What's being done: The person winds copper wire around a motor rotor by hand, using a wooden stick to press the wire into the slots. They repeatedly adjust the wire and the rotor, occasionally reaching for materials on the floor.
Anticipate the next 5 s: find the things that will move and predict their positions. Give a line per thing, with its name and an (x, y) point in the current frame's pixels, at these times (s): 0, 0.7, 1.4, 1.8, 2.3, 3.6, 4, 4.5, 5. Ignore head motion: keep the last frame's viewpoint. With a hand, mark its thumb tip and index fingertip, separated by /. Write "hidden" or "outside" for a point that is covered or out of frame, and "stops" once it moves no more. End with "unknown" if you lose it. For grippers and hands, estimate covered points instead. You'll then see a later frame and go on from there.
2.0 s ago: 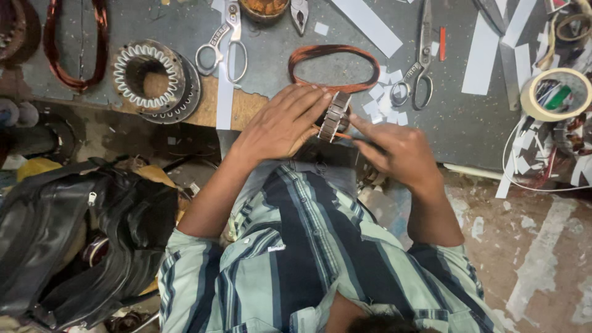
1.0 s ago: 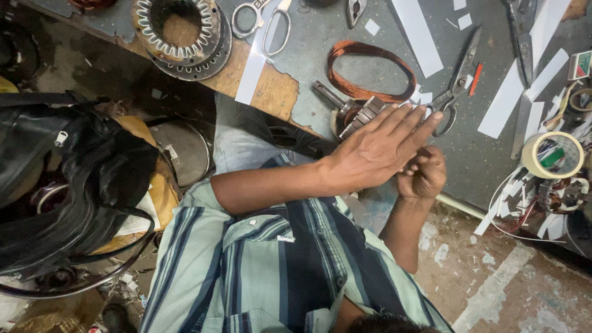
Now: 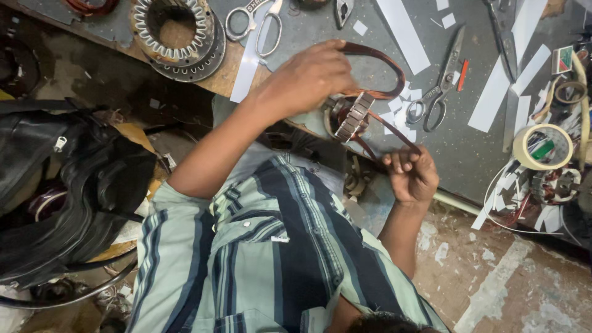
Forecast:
small copper wire coil: (388, 141) (400, 168) (372, 157) (379, 160) (366, 152) (356, 147) (389, 115) (390, 117) (384, 114)
left hand: (337, 83)/(353, 85) (391, 163)/(394, 150) (349, 176)/(356, 167) (351, 170)/(361, 159) (334, 145)/(344, 139) (328, 131)/(337, 123) (341, 113)/(361, 94) (345, 118)/(365, 103) (343, 113)/(362, 100)
right hand: (424, 158)/(414, 159) (397, 190)/(390, 162) (361, 145)/(364, 130) (362, 142)/(366, 131) (358, 137)/(364, 132) (359, 140)/(364, 137) (385, 125)/(383, 117) (380, 130)/(387, 125) (367, 134)/(372, 118)

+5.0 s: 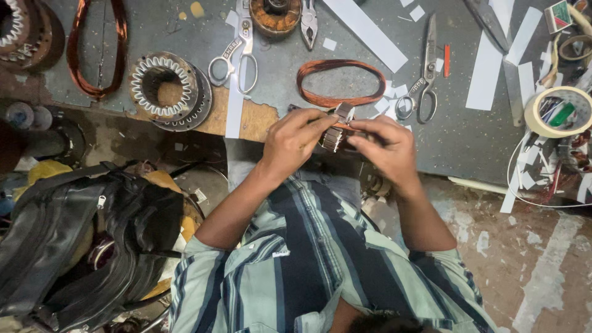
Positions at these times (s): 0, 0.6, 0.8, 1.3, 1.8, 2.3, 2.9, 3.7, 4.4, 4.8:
slotted metal rotor with shaft: (337, 127) (337, 128) (338, 128) (337, 130) (339, 127) (338, 127) (332, 121) (352, 121) (338, 134) (338, 134)
small copper wire coil: (346, 127) (341, 126) (341, 125) (342, 127) (346, 128) (345, 129) (351, 136) (358, 147) stops
left hand: (322, 129)/(334, 115) (322, 125)/(327, 117) (321, 123)/(326, 116) (323, 125)/(330, 115) (327, 126)/(329, 117) (326, 125)/(325, 116) (352, 145)/(366, 112) (294, 203)/(321, 130) (350, 189)/(364, 180) (336, 174)/(340, 163)
right hand: (354, 142)/(356, 126) (350, 133)/(352, 124) (351, 132)/(354, 124) (349, 133)/(352, 124) (351, 130)/(352, 124) (353, 131)/(350, 123) (361, 136)/(354, 131) (443, 137)/(442, 131) (367, 188)/(369, 181) (350, 174)/(356, 166)

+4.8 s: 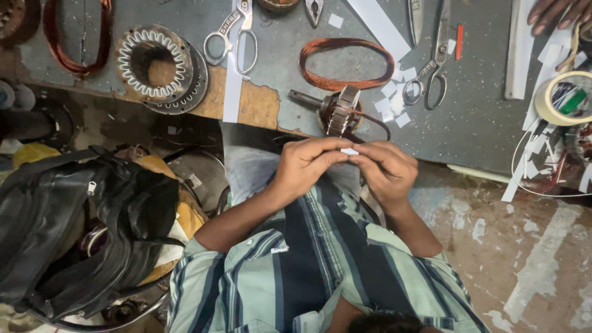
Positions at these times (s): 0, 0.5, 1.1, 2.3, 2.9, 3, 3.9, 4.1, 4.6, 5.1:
slotted metal rotor with shaft: (341, 111) (335, 117) (333, 120) (333, 108) (333, 108) (333, 108) (326, 115) (328, 114) (317, 114) (318, 111)
small copper wire coil: (368, 127) (368, 127) (368, 127) (368, 127) (368, 127) (368, 127) (352, 117) (349, 114) (368, 128) (376, 127)
small white insulation paper piece: (350, 152) (346, 118) (337, 117) hidden hidden hidden hidden hidden hidden hidden
small white insulation paper piece: hidden hidden hidden (359, 155) (342, 163) (343, 148) hidden hidden hidden hidden
left hand: (340, 156)/(343, 145) (323, 123)/(321, 107) (323, 125)/(322, 111) (345, 161)/(353, 148) (331, 161)/(335, 154) (319, 146)/(321, 138) (311, 137)/(311, 123) (311, 134)/(311, 121) (340, 127)/(354, 102) (362, 135)/(368, 115)
right hand: (354, 156)/(360, 148) (356, 122)/(360, 118) (346, 133)/(349, 119) (362, 163)/(365, 156) (347, 160)/(353, 155) (348, 154)/(353, 150) (331, 129)/(356, 106) (337, 126)/(353, 110) (383, 127)/(381, 126) (388, 123)/(386, 123)

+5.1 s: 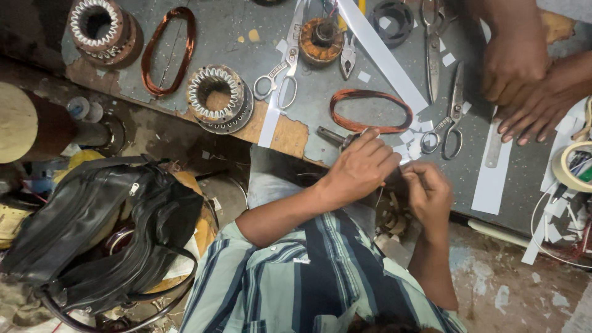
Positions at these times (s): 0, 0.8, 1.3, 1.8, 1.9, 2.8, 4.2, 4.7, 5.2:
slotted metal rotor with shaft: (355, 146) (356, 145) (353, 146) (357, 152) (355, 152) (353, 149) (366, 157) stops
small copper wire coil: (400, 172) (400, 175) (405, 179) (393, 176) (393, 176) hidden (357, 189) (356, 193) (356, 193)
dark-handled steel scissors: (450, 120) (450, 120) (450, 120) (450, 120) (452, 128) (452, 157) stops
left hand: (388, 175)/(395, 158) (391, 178)/(395, 162) (392, 170)/(392, 163) (388, 169)/(393, 161) (386, 173)/(392, 163) (388, 180)/(390, 170) (342, 180)/(352, 173) stops
right hand: (410, 171)/(408, 171) (410, 173)/(412, 172) (413, 176)/(413, 172) (448, 162)/(451, 166) (444, 153)/(448, 152) (379, 203)/(393, 178) (367, 188)/(370, 178) (362, 197)/(370, 184) (357, 197)/(370, 184)

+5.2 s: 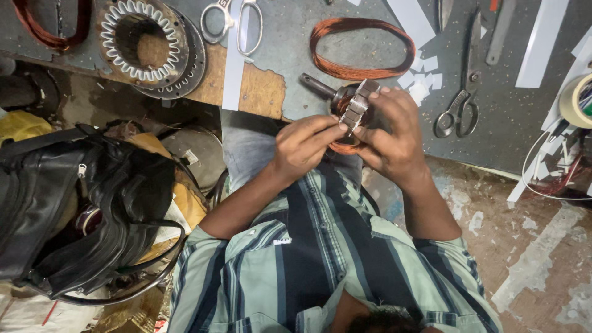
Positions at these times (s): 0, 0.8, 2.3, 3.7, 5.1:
slotted metal rotor with shaft: (357, 105) (342, 114) (356, 98) (367, 102) (361, 103)
small copper wire coil: (346, 145) (349, 117) (356, 117) (364, 127) (350, 128)
left hand: (326, 132)/(338, 127) (329, 119)/(322, 86) (342, 153)/(349, 137) (338, 127)/(345, 117) (333, 123)/(340, 78)
right hand: (347, 149)/(362, 132) (366, 127)/(370, 122) (356, 154)/(361, 139) (370, 133)/(389, 112) (367, 131)/(371, 127)

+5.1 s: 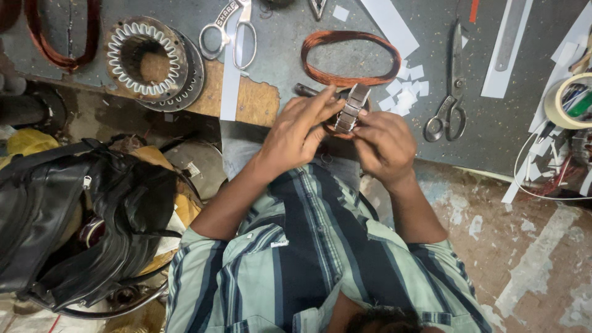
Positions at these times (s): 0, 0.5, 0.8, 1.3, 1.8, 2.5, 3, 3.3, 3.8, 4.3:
small copper wire coil: (341, 132) (345, 113) (349, 118) (347, 110) (341, 123) (348, 126) (347, 130) (342, 129) (341, 128) (348, 118)
left hand: (324, 128)/(327, 84) (330, 114)/(330, 67) (334, 126)/(341, 107) (340, 105)/(336, 107) (335, 118)/(331, 110) (348, 107)/(347, 76) (357, 100)/(358, 87) (346, 94)/(354, 83) (332, 100)/(346, 85) (339, 118)/(346, 98)
right hand: (358, 134)/(360, 130) (363, 121)/(371, 114) (363, 124)/(368, 117) (355, 130)/(348, 118) (334, 162)/(351, 131) (369, 110)/(375, 104) (367, 97)/(368, 92) (367, 104)/(367, 97) (374, 116)/(370, 104) (365, 124)/(371, 116)

